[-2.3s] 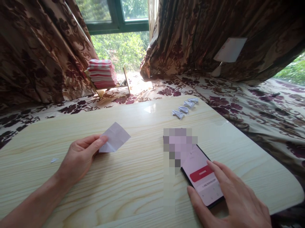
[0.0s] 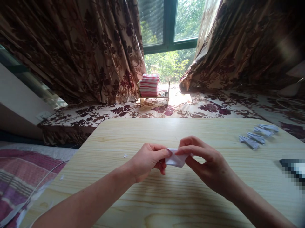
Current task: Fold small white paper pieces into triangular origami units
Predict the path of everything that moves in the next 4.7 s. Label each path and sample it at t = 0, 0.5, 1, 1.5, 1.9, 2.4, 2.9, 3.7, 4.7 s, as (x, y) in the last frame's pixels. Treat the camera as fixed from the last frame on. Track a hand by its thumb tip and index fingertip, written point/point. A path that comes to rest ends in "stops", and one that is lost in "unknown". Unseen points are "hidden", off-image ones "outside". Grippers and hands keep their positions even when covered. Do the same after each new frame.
white paper sheet: (175, 158) (175, 159) (177, 158) (177, 160) (178, 160) (177, 160) (177, 155) (177, 160) (179, 153)
left hand: (175, 153)/(175, 161) (177, 154)/(177, 161) (176, 155)/(181, 159) (177, 156)/(178, 159) (176, 155)/(179, 163) (175, 151)/(179, 162) (173, 149)/(179, 163) (174, 151)/(175, 163) (175, 148)/(178, 153)
right hand: (185, 154)/(175, 156) (184, 154)/(175, 157) (184, 153)/(174, 152) (185, 155)/(174, 156) (183, 154)/(173, 155) (185, 154)/(175, 157) (180, 147)/(179, 153) (183, 147)/(183, 156) (179, 152)/(177, 157)

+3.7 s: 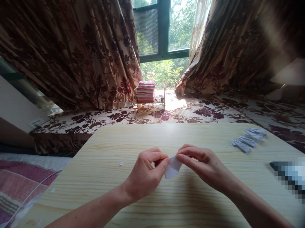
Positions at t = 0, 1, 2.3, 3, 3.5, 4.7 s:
white paper sheet: (173, 167) (174, 160) (171, 167) (174, 164) (174, 168) (175, 167)
left hand: (169, 159)/(171, 171) (170, 156)/(173, 160) (170, 158)/(173, 165) (173, 160)/(174, 166) (175, 158)/(174, 167) (171, 159)/(172, 168)
right hand: (178, 155)/(178, 164) (174, 159)/(172, 164) (176, 162)/(166, 159) (177, 154)/(177, 165) (175, 158)/(175, 167) (177, 159)/(171, 160)

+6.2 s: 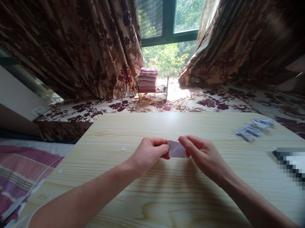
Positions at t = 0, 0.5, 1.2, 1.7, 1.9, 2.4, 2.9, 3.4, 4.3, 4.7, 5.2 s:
white paper sheet: (177, 149) (177, 152) (176, 151) (180, 157) (180, 152) (179, 150) (174, 141) (178, 144) (178, 148) (176, 151) (179, 150)
left hand: (172, 150)/(179, 151) (174, 145)/(172, 156) (175, 146)/(172, 154) (177, 155)/(176, 163) (176, 152)/(173, 162) (179, 155)/(173, 166) (178, 147)/(175, 157) (181, 153)/(174, 164) (179, 154)/(175, 164) (177, 156)/(172, 164) (177, 151)/(169, 163)
right hand: (178, 138)/(181, 152) (176, 144)/(175, 150) (175, 142)/(176, 150) (174, 145)/(176, 153) (180, 137)/(180, 152) (180, 138)/(182, 153) (177, 141)/(179, 153) (180, 138)/(185, 152) (176, 142)/(177, 151) (175, 144)/(175, 153) (176, 142)/(178, 152)

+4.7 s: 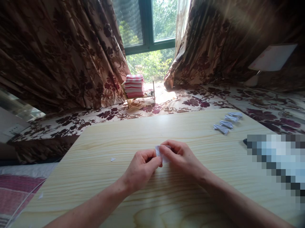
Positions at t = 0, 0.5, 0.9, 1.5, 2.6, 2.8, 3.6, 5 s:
white paper sheet: (161, 154) (164, 153) (163, 152) (161, 158) (163, 145) (161, 147) (159, 141) (163, 144)
left hand: (162, 159)/(158, 168) (162, 154)/(156, 167) (162, 152)/(157, 163) (163, 155)/(157, 167) (163, 136)/(162, 145) (165, 140)/(163, 148) (159, 136)/(162, 142) (160, 140)/(159, 150)
right hand: (160, 148)/(160, 157) (160, 146)/(164, 155) (160, 144)/(162, 154) (158, 150)/(162, 160) (166, 136)/(169, 147) (162, 141)/(165, 149) (163, 140)/(165, 149) (165, 138)/(173, 151)

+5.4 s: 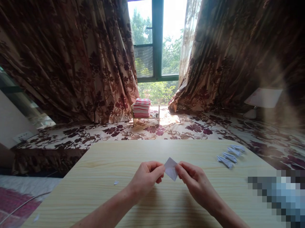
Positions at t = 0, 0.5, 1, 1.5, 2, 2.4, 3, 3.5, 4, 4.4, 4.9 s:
white paper sheet: (171, 169) (172, 175) (176, 180) (168, 168) (170, 170) (170, 173) (173, 174) (171, 171) (171, 175) (172, 171) (172, 171)
left hand: (168, 167)/(167, 178) (170, 171)/(169, 181) (172, 176)/(172, 186) (166, 166)/(166, 174) (167, 175)/(174, 174) (167, 166)/(170, 176) (171, 173)/(169, 185) (172, 176)/(176, 179) (169, 180)/(179, 178) (168, 174)/(170, 162) (165, 170)/(171, 165)
right hand: (174, 166)/(181, 180) (174, 167)/(174, 178) (176, 165)/(178, 178) (180, 162)/(177, 163) (176, 169)/(175, 165) (174, 172)/(172, 167) (176, 167)/(175, 176) (174, 175)/(169, 166) (174, 172)/(170, 169) (177, 167)/(172, 170) (175, 167)/(170, 169)

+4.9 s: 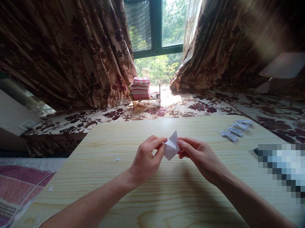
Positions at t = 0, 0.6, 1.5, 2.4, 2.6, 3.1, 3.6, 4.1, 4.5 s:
white paper sheet: (172, 146) (167, 148) (164, 144) (164, 146) (165, 146) (157, 144) (159, 141) (160, 144) (169, 155)
left hand: (165, 145)/(171, 140) (166, 142)/(168, 148) (163, 137)/(166, 144) (165, 139)/(164, 146) (166, 140)/(166, 147) (157, 132)/(157, 140) (155, 130)/(157, 135) (158, 133)/(161, 138) (168, 142)/(171, 148)
right hand: (176, 141)/(170, 144) (172, 151)/(166, 148) (168, 154)/(168, 152) (168, 156)/(162, 149) (169, 156)/(163, 151) (170, 156)/(160, 157) (168, 149)/(167, 153) (170, 151)/(168, 153) (172, 146)/(173, 145)

